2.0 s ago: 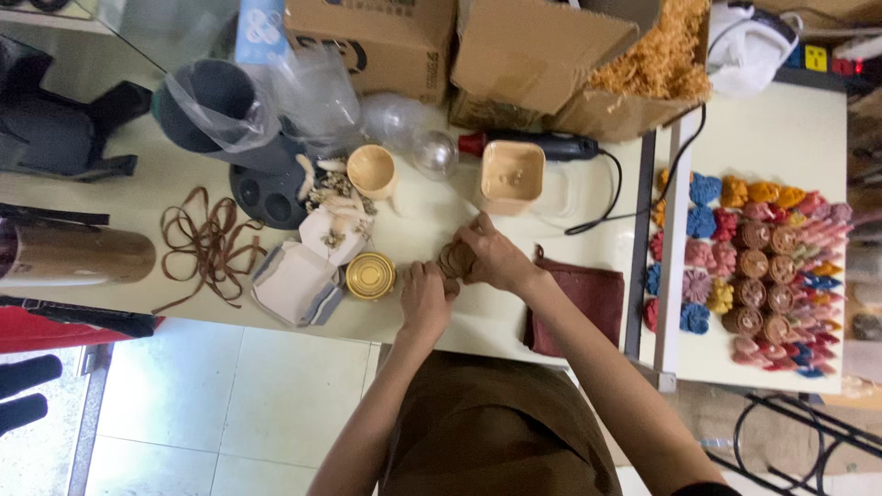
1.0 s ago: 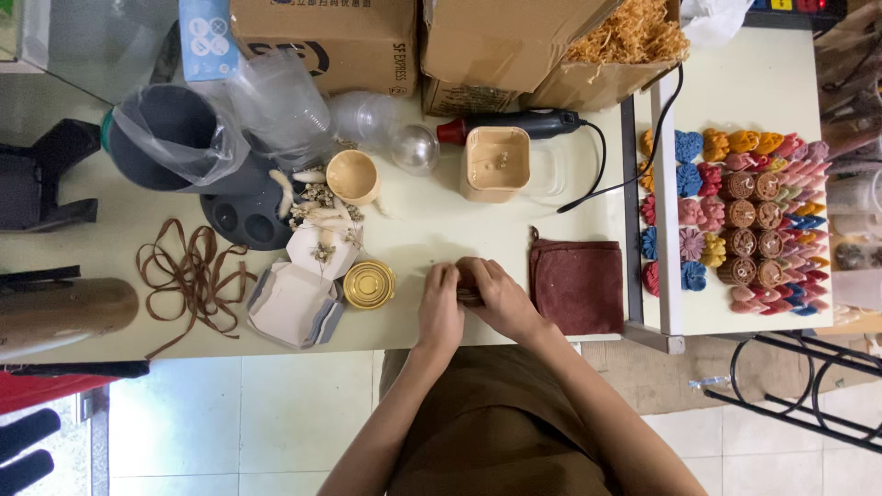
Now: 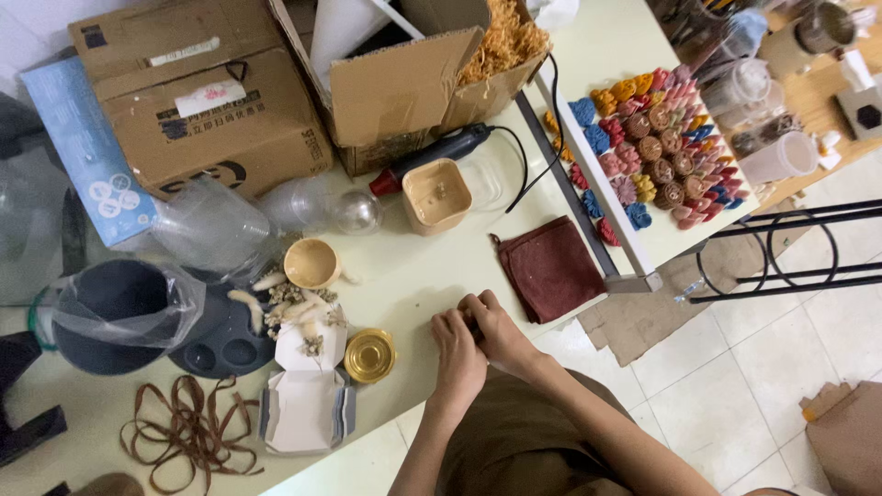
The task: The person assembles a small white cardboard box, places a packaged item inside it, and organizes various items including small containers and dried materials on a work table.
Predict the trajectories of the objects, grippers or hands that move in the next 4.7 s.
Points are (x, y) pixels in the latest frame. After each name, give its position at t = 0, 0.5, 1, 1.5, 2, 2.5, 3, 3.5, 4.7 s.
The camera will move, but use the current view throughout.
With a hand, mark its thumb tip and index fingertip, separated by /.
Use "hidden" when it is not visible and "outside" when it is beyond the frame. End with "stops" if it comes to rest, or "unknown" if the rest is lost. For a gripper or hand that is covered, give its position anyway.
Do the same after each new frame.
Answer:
stack of brown round discs: (471, 325) (485, 303) (705, 313) (868, 285) outside outside outside outside outside
left hand: (473, 340)/(460, 313) (476, 311)/(470, 299) (743, 314)/(699, 297) (812, 256)/(821, 256) (825, 186)/(845, 191) outside outside outside outside
right hand: (465, 338)/(459, 310) (488, 323)/(471, 286) (698, 318)/(691, 285) outside outside outside outside outside outside

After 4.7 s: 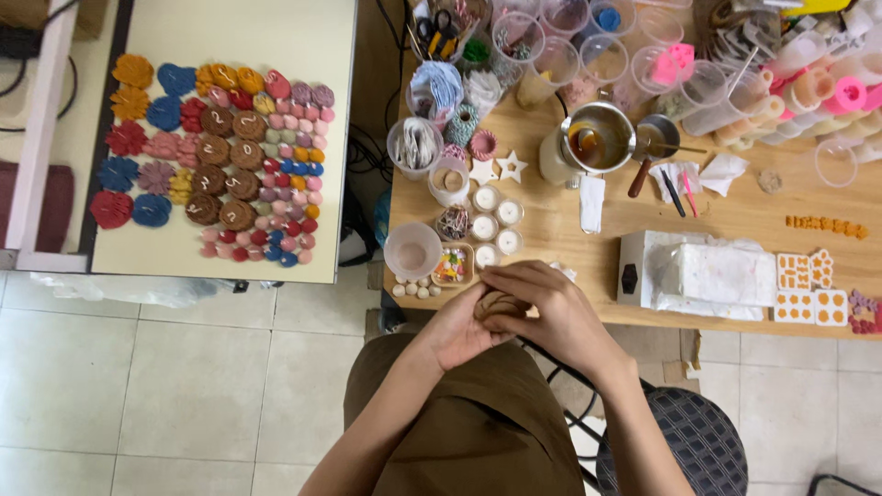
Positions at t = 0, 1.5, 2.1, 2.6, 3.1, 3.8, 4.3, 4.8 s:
stack of brown round discs: (499, 306) (503, 296) (496, 302) (482, 302) (479, 304) (468, 304) (470, 296) (476, 279)
left hand: (487, 277)/(511, 289) (483, 271)/(513, 279) (480, 286)/(500, 286) (474, 289)/(498, 286) (464, 293)/(485, 293) (444, 296)/(463, 295) (473, 281)/(488, 277) (459, 274)/(481, 271)
right hand: (495, 325)/(487, 271) (496, 316)/(494, 271) (490, 319)/(487, 281) (481, 323)/(475, 278) (483, 320)/(474, 282) (449, 327)/(444, 283) (440, 344)/(448, 226) (481, 301)/(461, 258)

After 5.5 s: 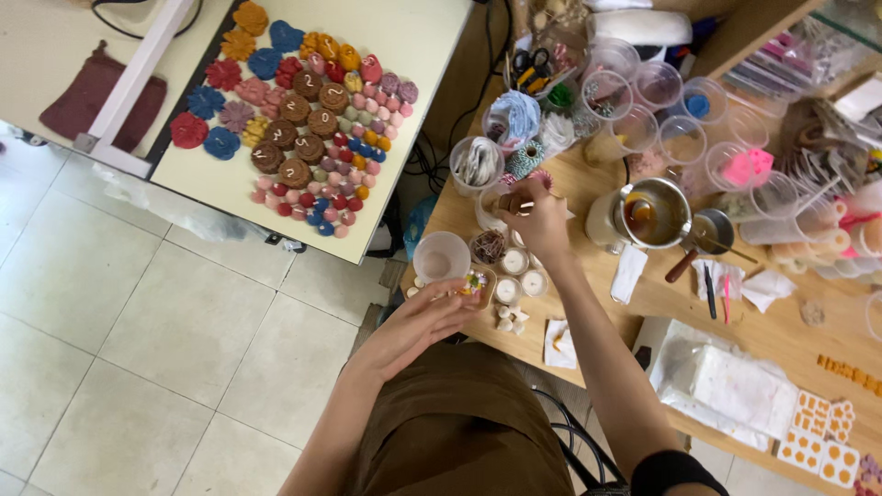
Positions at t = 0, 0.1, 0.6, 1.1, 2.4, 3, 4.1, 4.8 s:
stack of brown round discs: (515, 204) (509, 198) (498, 200) (504, 197) hidden hidden hidden hidden
left hand: (453, 298)/(467, 283) (434, 304)/(447, 289) (412, 310)/(426, 298) (398, 308)/(412, 299) (191, 309)/(227, 304) outside/(19, 218) outside outside
right hand: (498, 210)/(510, 190) (495, 207)/(505, 186) (493, 216)/(508, 183) (488, 206)/(513, 175) (350, 153)/(362, 145) outside outside outside

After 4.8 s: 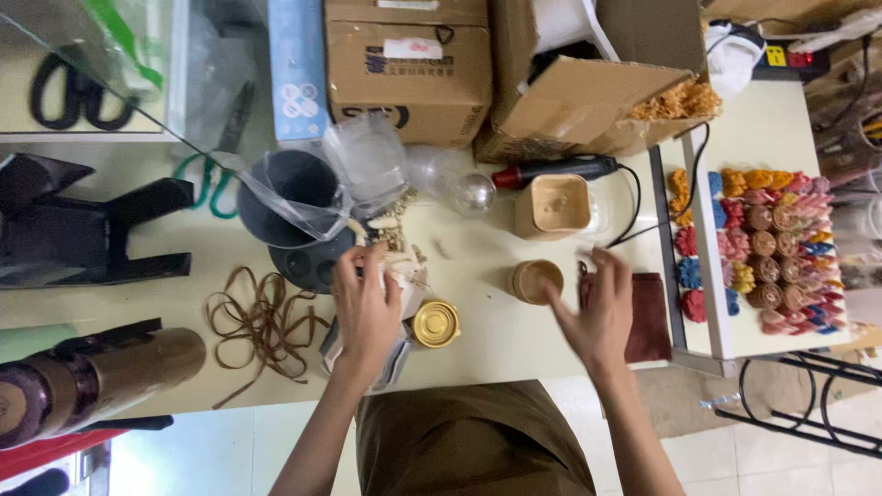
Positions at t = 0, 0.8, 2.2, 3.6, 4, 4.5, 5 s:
square kraft paper tub: (555, 207) (555, 207) (551, 222) (546, 231) stops
bunch of dried flowers: (395, 256) (399, 256) (484, 247) (557, 224) (545, 231) stops
dried bunny tail grass head: (444, 249) (444, 249) (569, 228) (544, 285) (544, 285) (574, 279) (599, 223)
left hand: (389, 277)/(382, 246) (407, 290)/(413, 240) (491, 266)/(498, 241) (562, 232)/(566, 195) (494, 255)/(493, 238) (502, 241)/(499, 238) (563, 230)/(558, 228)
right hand: (541, 285)/(589, 251) (453, 275)/(451, 230) (553, 238)/(560, 218) (576, 293)/(583, 266) (584, 287)/(587, 269) (595, 280)/(594, 268) (592, 222)/(602, 219)

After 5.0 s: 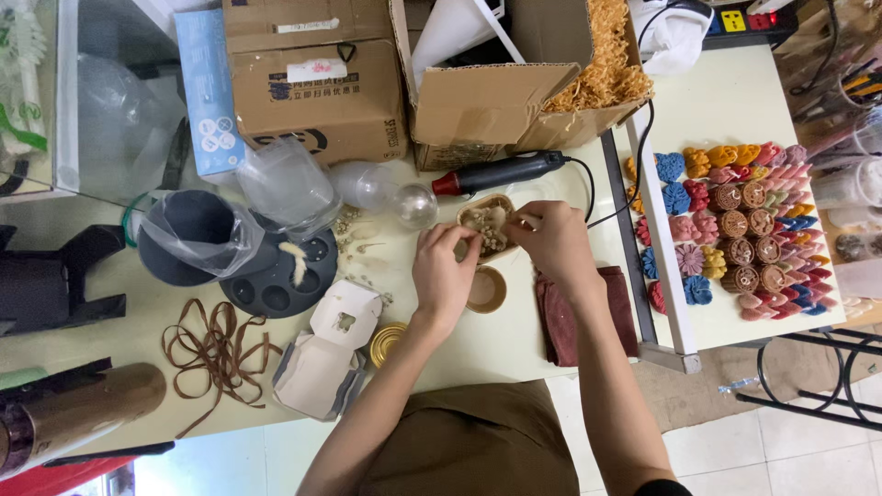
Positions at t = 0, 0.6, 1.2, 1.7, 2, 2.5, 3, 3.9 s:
dried bunny tail grass head: (517, 225) (501, 225) (490, 219) (475, 237) hidden hidden hidden hidden
stack of clear plastic domes: (364, 185) (364, 185) (364, 185) (364, 185) (350, 194) (346, 190) (345, 177) (535, 322)
left hand: (477, 238)/(472, 236) (469, 242)/(455, 222) (351, 278)/(344, 257) (376, 248)/(348, 221) (373, 235)/(350, 220) (360, 236)/(350, 224) (367, 234)/(343, 214) (381, 240)/(361, 201)
right hand: (504, 227)/(517, 221) (514, 215)/(511, 200) (497, 224)/(495, 207) (448, 228)/(445, 214) (350, 218)/(336, 163) (353, 219)/(326, 167) (359, 215)/(330, 146) (521, 343)/(569, 296)

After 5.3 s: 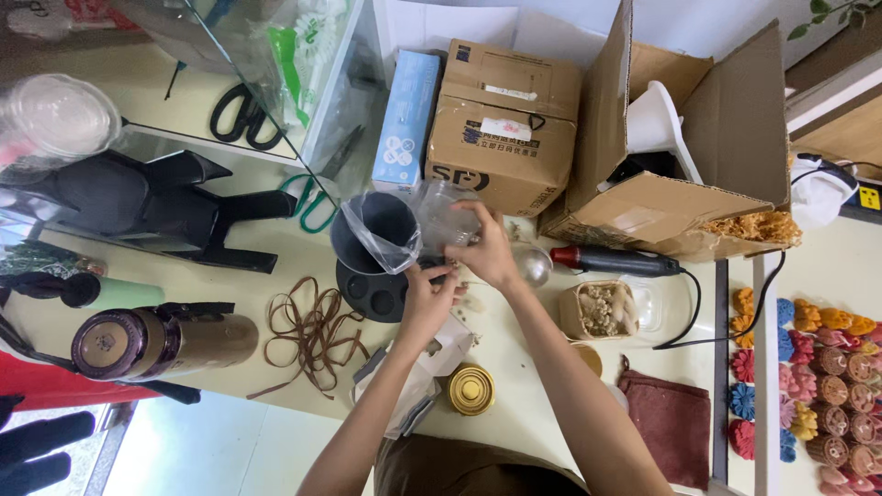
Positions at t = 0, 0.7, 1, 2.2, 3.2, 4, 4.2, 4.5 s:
stack of clear square plastic containers: (448, 220) (463, 222) (477, 224) (485, 219) (449, 222) (744, 428) (751, 416) (708, 307)
left hand: (455, 270)/(438, 261) (451, 261)/(416, 229) (446, 236)/(423, 199) (447, 271)/(441, 247) (473, 268)/(417, 246) (726, 493)/(695, 406) (738, 478)/(716, 416) (745, 387)/(663, 324)
right hand: (450, 251)/(457, 208) (469, 253)/(489, 217) (467, 251)/(497, 217) (480, 253)/(494, 203) (448, 242)/(461, 210) (763, 464)/(777, 431) (773, 446)/(786, 418) (751, 336)/(746, 309)

